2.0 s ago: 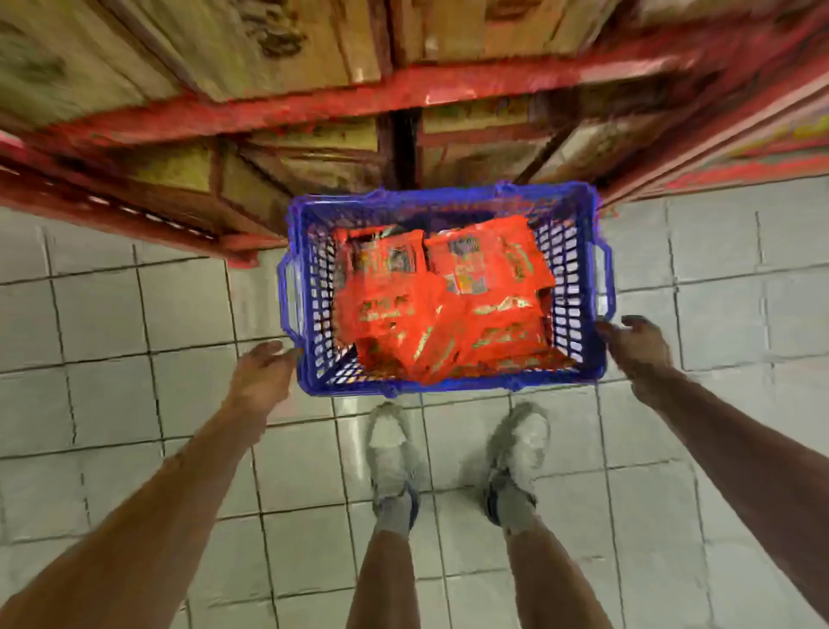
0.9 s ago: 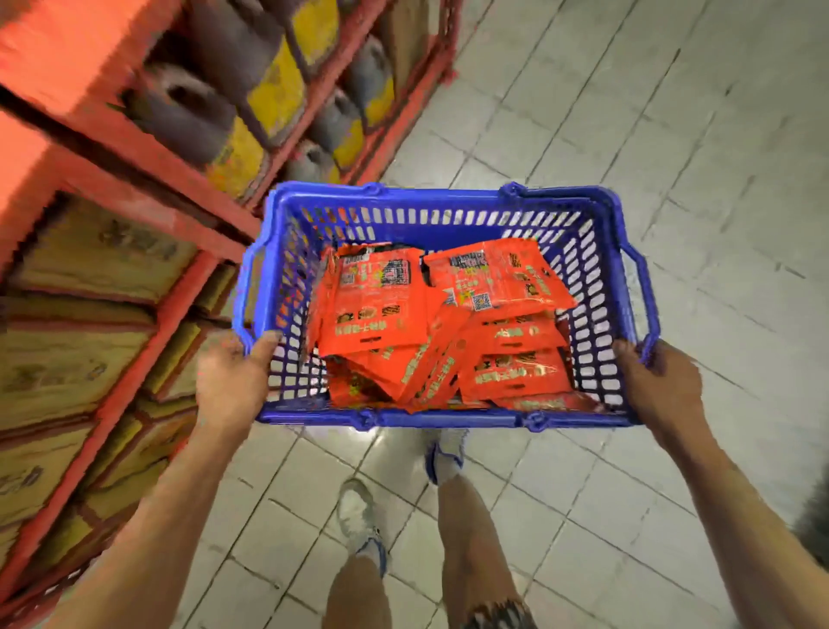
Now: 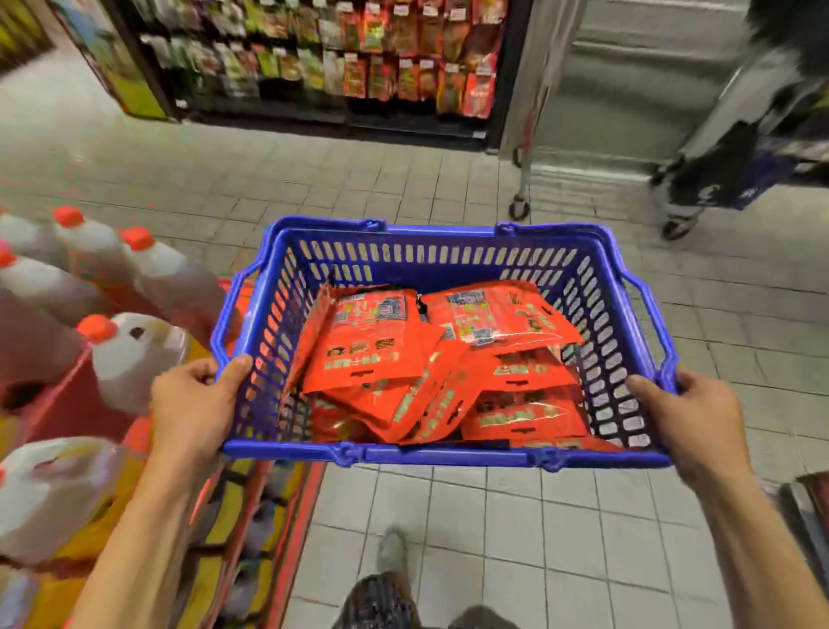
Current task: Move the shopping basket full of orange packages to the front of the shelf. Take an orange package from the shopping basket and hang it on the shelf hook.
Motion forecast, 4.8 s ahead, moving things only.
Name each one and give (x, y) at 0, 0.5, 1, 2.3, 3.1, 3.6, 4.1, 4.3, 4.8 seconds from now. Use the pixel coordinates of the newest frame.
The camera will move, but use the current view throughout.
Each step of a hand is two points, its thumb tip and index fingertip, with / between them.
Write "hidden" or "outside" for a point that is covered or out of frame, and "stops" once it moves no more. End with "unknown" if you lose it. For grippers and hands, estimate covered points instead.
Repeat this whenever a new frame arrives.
blue plastic shopping basket: (443, 344) (430, 148) (419, 61) (413, 55) (418, 125) stops
orange seasoning packet: (310, 337) (310, 337) (310, 337) (310, 337) (310, 337) (310, 337) (397, 115) (394, 110) (403, 111)
left hand: (244, 357)/(234, 390) (309, 154)/(304, 172) (332, 64)/(329, 76) (373, 53)/(368, 56) (383, 127)/(379, 130) (383, 126)/(382, 126) (399, 114)/(398, 118) (396, 105)/(397, 110) (398, 102)/(394, 105)
right hand: (627, 384)/(628, 386) (537, 164)/(542, 182) (500, 76)/(503, 81) (452, 70)/(453, 71) (448, 133)/(450, 137) (440, 130)/(445, 131) (411, 130)/(413, 128) (403, 120)/(410, 115) (407, 117)/(409, 117)

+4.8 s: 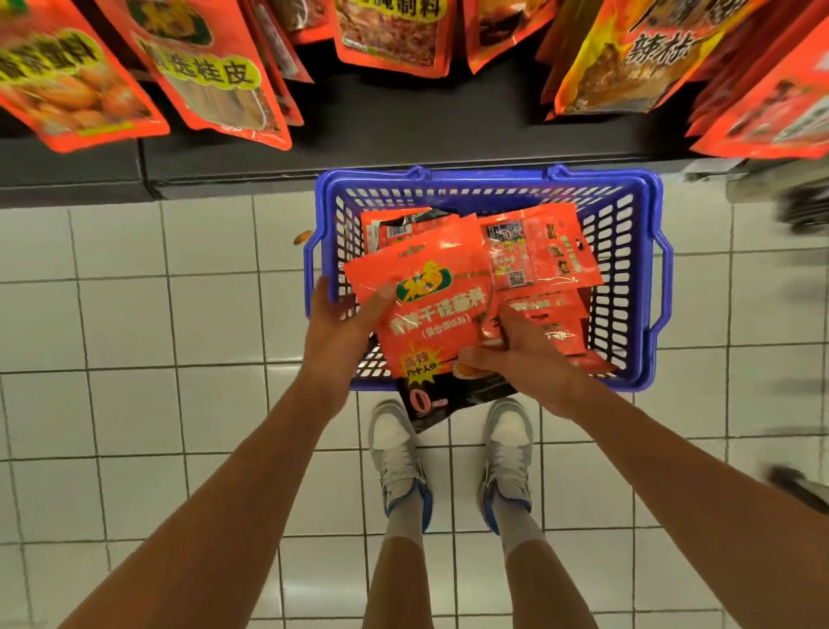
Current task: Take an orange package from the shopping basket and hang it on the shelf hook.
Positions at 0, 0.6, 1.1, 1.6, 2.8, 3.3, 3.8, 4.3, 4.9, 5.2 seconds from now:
orange seasoning packet: (427, 318) (330, 340) (318, 286) hidden hidden hidden hidden hidden hidden hidden
orange seasoning packet: (421, 226) (418, 275) (495, 218) hidden hidden hidden hidden hidden hidden hidden
left hand: (390, 287)/(366, 267) (328, 358)/(317, 336) (237, 326)/(246, 275) unknown
right hand: (459, 355)/(461, 321) (444, 324)/(432, 278) (517, 160)/(539, 174) unknown

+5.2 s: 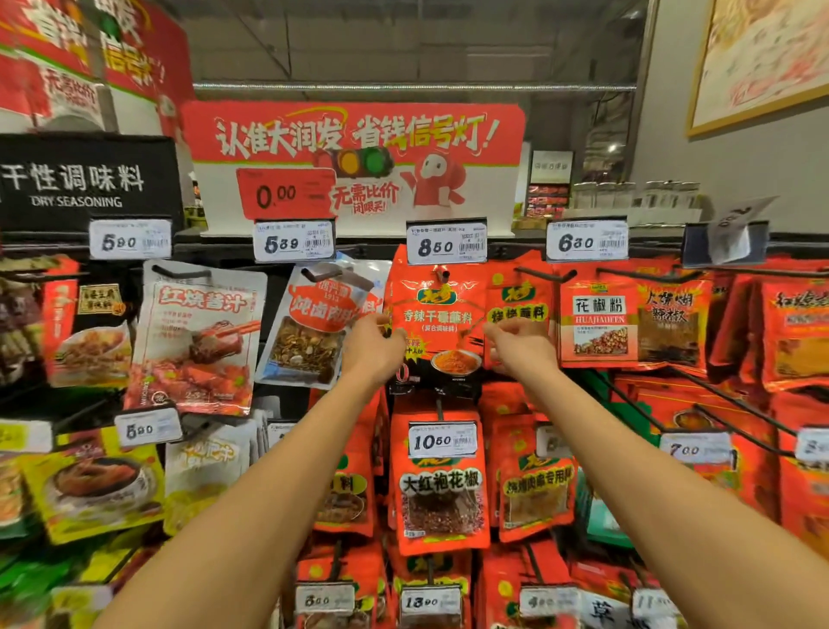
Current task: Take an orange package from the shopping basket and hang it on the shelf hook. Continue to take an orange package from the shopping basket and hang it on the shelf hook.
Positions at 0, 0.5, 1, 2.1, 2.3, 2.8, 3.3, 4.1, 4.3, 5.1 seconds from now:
orange seasoning packet: outside outside outside outside outside outside outside (426, 472) (400, 437) (405, 387)
orange seasoning packet: hidden hidden hidden outside outside outside outside (584, 401) (517, 377) (481, 343)
left hand: (403, 328)/(390, 321) (493, 531)/(511, 542) outside outside outside outside outside (397, 416)/(404, 411) (380, 388)/(383, 385) (385, 328)/(387, 328)
right hand: (484, 323)/(488, 333) (651, 572)/(658, 588) outside outside outside outside outside (601, 327)/(609, 335) (529, 302)/(541, 309) (464, 277)/(471, 295)

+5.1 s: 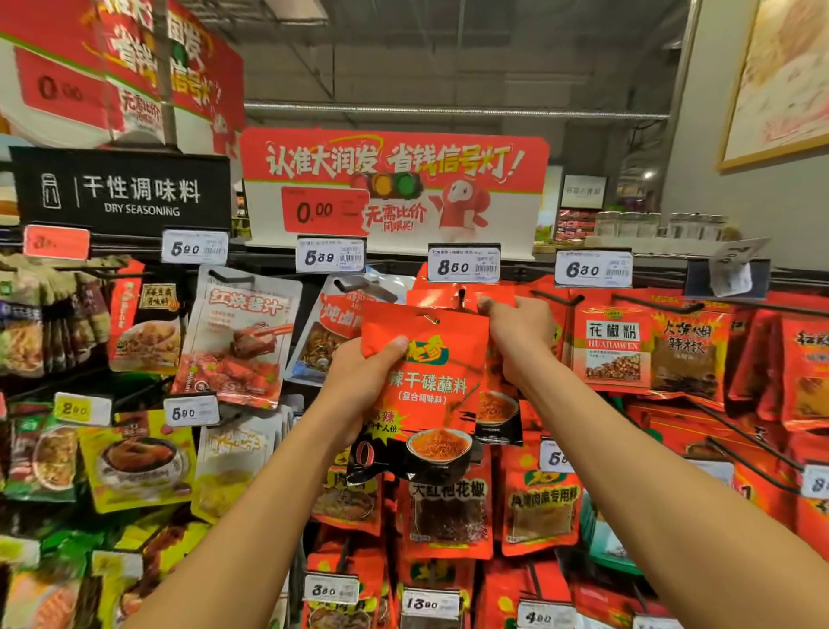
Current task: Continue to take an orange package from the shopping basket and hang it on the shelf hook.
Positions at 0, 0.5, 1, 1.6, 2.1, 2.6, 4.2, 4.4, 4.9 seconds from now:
orange seasoning packet: (418, 392) (453, 366) (459, 369) (461, 347) (458, 345) (453, 354) stops
left hand: (403, 337)/(406, 337) (436, 301)/(437, 310) (435, 315)/(437, 324) (443, 334)/(438, 336) (440, 328)/(429, 329) (423, 348)/(431, 349) outside outside outside
right hand: (480, 295)/(485, 312) (515, 292)/(515, 307) (486, 310)/(503, 315) (476, 319)/(512, 327) (468, 317)/(491, 342) (542, 367)/(540, 381) outside outside outside

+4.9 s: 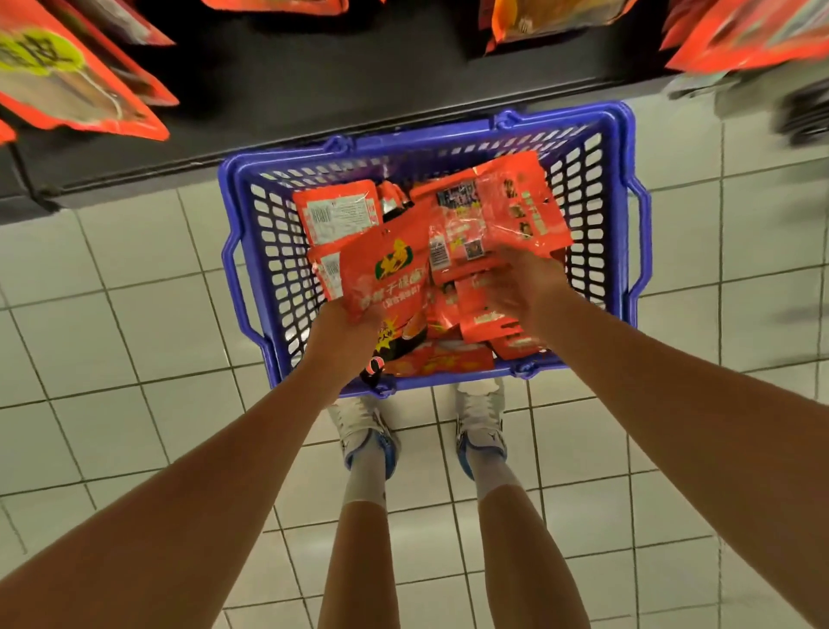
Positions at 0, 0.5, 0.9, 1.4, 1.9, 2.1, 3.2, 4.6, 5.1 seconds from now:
orange seasoning packet: (386, 288) (395, 256) (354, 256) hidden hidden hidden hidden hidden hidden
orange seasoning packet: (492, 217) (463, 232) (400, 239) hidden hidden hidden hidden hidden hidden
left hand: (375, 307)/(374, 325) (391, 280)/(402, 271) (411, 289)/(416, 274) unknown
right hand: (491, 257)/(488, 264) (447, 247)/(452, 278) (428, 263)/(376, 268) unknown

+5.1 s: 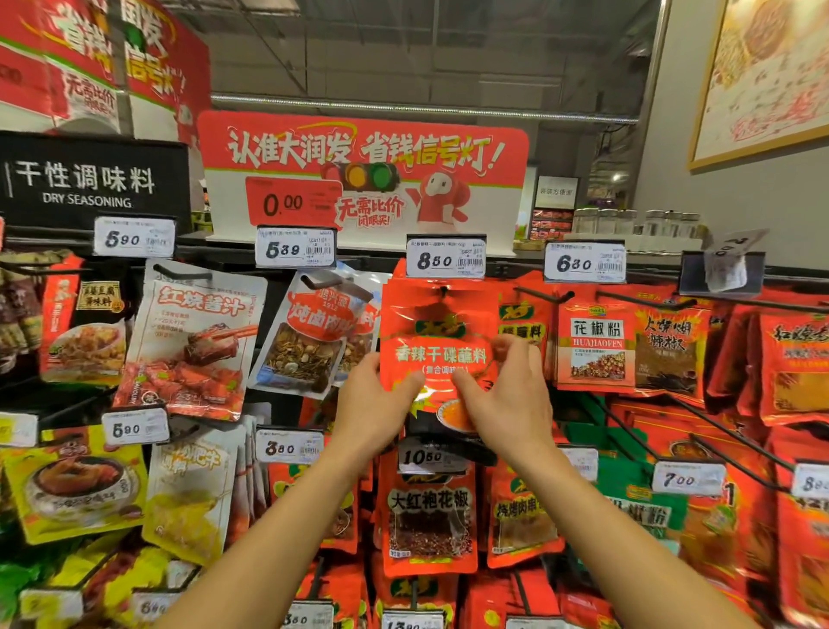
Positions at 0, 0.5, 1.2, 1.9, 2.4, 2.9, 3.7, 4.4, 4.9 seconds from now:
orange seasoning packet: (438, 363) (431, 327) (439, 351) hidden hidden hidden hidden hidden hidden
left hand: (421, 371)/(405, 356) (411, 332)/(400, 332) (381, 370)/(383, 372) outside outside outside outside outside outside
right hand: (454, 368)/(490, 340) (436, 333)/(461, 324) (509, 365)/(509, 372) outside outside outside outside outside outside

